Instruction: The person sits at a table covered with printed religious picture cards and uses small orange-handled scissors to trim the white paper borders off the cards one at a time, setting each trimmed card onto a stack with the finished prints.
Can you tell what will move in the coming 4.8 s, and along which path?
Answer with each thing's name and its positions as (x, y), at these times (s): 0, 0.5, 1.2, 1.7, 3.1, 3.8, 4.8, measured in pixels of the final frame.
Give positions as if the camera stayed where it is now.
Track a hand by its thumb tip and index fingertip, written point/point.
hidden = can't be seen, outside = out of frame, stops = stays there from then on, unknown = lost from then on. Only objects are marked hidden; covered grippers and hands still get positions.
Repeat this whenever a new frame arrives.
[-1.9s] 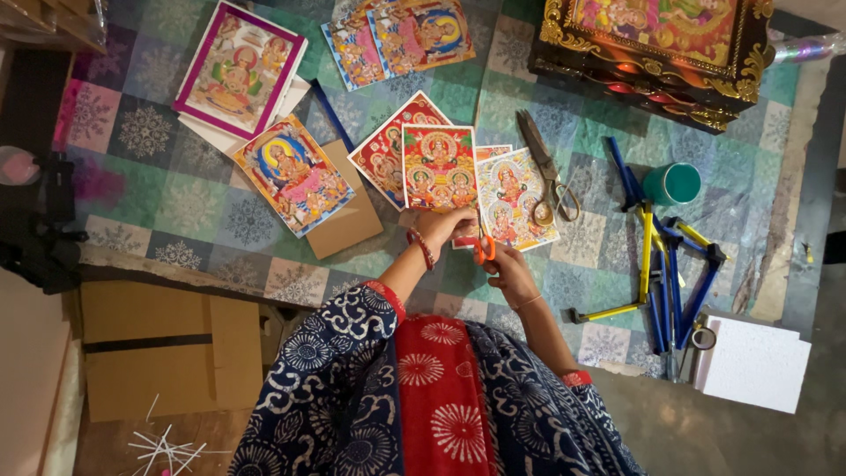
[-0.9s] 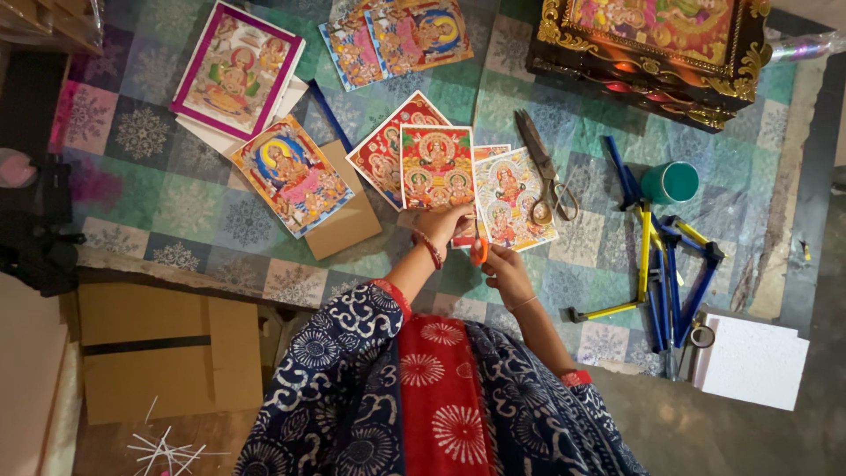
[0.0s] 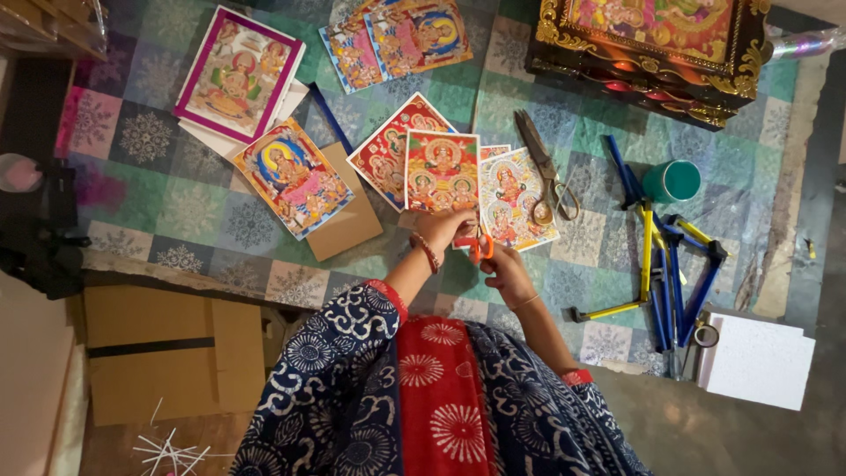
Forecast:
red deity picture card: (442, 171) (442, 174) (442, 173) (444, 174) (452, 179) (461, 175) (462, 176)
left hand: (473, 209)/(472, 212) (473, 213)/(473, 218) (471, 213)/(472, 216) (473, 216)/(472, 218) (476, 221)/(480, 225) (457, 208)/(449, 220) (450, 208)/(443, 201)
right hand: (485, 238)/(475, 257) (482, 239)/(472, 253) (480, 240)/(471, 253) (481, 240)/(472, 252) (483, 234)/(476, 245) (487, 225)/(479, 238) (488, 221)/(478, 234)

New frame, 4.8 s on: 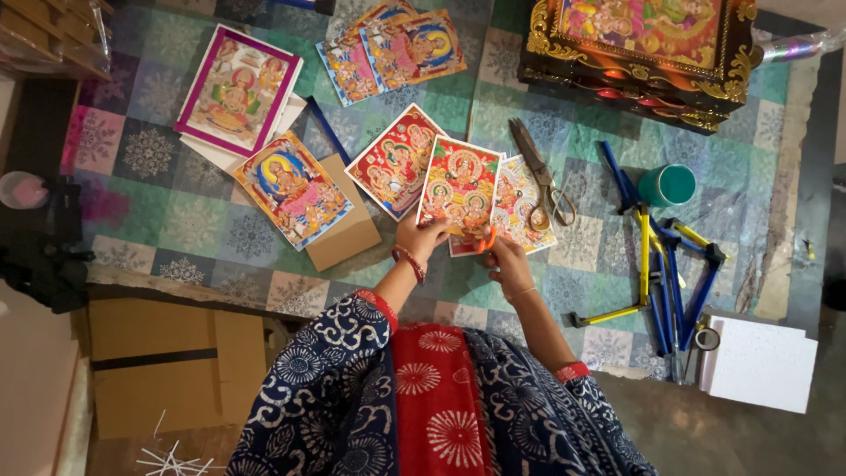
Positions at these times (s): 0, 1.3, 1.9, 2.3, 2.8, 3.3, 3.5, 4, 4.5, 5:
small orange-handled scissors: (488, 235) (493, 229) (495, 227) stops
left hand: (449, 216)/(442, 209) (451, 217)/(445, 213) (450, 217)/(445, 213) (451, 218)/(447, 216) (451, 220)/(448, 215) (452, 223)/(448, 218) (452, 225)/(449, 221) (452, 228)/(449, 223) (464, 222)/(456, 214) (462, 229)/(455, 219)
right hand: (487, 228)/(477, 241) (492, 220)/(488, 240) (491, 219)/(487, 237) (493, 217)/(493, 237) stops

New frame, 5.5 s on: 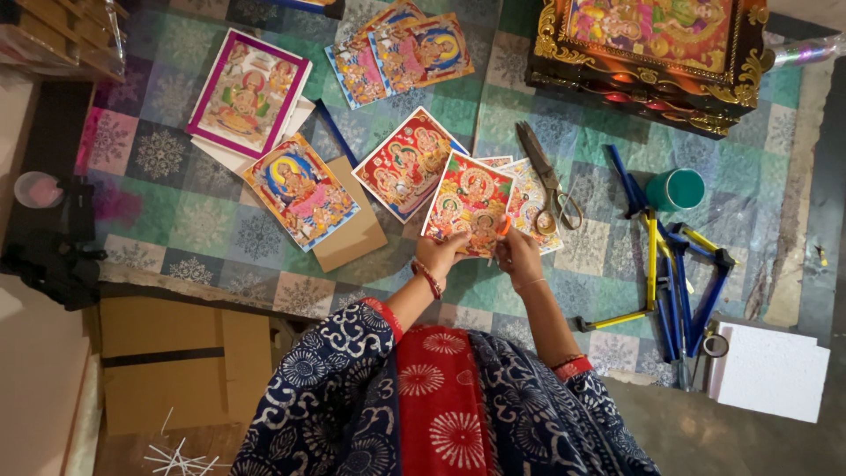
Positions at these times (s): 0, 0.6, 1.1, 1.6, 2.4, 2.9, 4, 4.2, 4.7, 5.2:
small orange-handled scissors: (505, 222) (507, 222) (509, 220) (510, 221) (513, 218) (513, 219) (521, 235) (535, 228) (535, 206) (525, 213)
left hand: (468, 234)/(462, 225) (467, 236)/(460, 225) (468, 238)/(461, 228) (469, 240)/(462, 230) (471, 244)/(461, 229) (470, 244)/(461, 228) (462, 232)/(456, 223) (462, 232)/(458, 224) (449, 223)/(452, 216) (499, 229)/(504, 221)
right hand: (503, 213)/(502, 238) (505, 212)/(501, 238) (505, 211)/(505, 236) (508, 210)/(504, 235) (510, 209)/(506, 229) (511, 207)/(505, 227) (526, 222)/(509, 235) (544, 220)/(531, 220) (542, 194)/(540, 193) (531, 203)/(537, 205)

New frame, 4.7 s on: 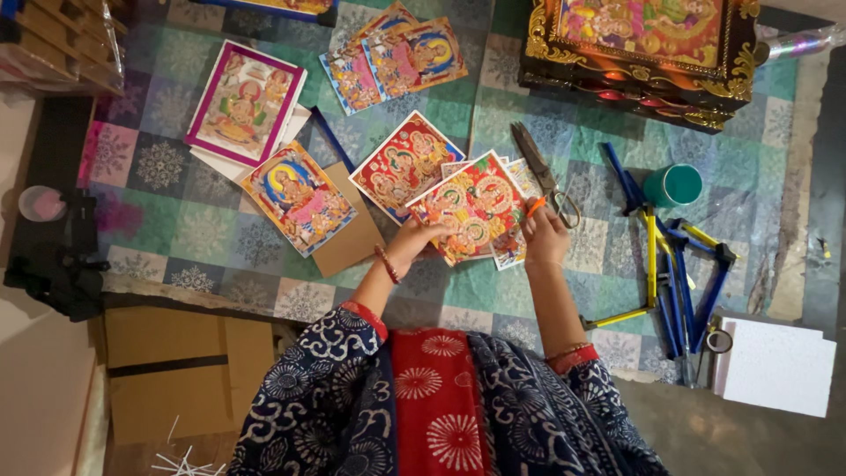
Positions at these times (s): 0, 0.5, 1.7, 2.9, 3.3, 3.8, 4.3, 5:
red deity picture card: (467, 206) (469, 189) (447, 190) stops
small orange-handled scissors: (534, 206) (524, 213) (498, 250) (496, 249) (495, 250) (496, 246) stops
left hand: (448, 225)/(452, 218) (498, 229)/(504, 222) (488, 219)/(489, 224) stops
right hand: (540, 194)/(538, 192) (530, 203)/(536, 205) (500, 250)/(491, 262) (498, 250)/(490, 260) (497, 255)/(490, 259) (498, 248)/(490, 253) (499, 246)/(492, 251) (501, 240)/(494, 248)

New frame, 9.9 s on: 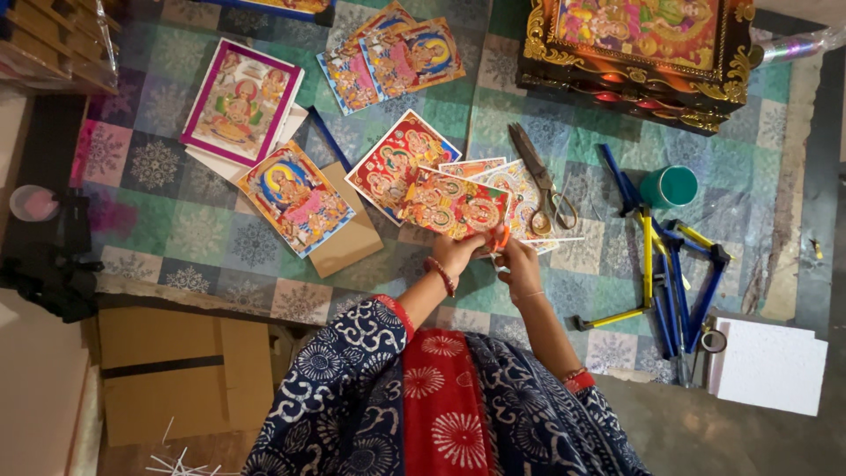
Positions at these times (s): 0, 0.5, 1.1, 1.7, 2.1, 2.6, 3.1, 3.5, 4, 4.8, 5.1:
small orange-handled scissors: (501, 233) (502, 233) (505, 231) (512, 230) (523, 225) (498, 230) (501, 229) stops
left hand: (485, 235)/(482, 224) (487, 238)/(482, 231) (488, 240)/(482, 233) (487, 244)/(480, 235) (468, 246)/(467, 237) (474, 234)/(472, 230) (479, 235)/(474, 223) stops
right hand: (504, 232)/(495, 242) (506, 227)/(496, 245) (508, 224)/(502, 246) (513, 226)/(505, 234) (531, 219)/(520, 218) (502, 231)/(487, 229) (504, 229)/(488, 230) (508, 230)/(494, 229) (508, 233)/(494, 234) stops

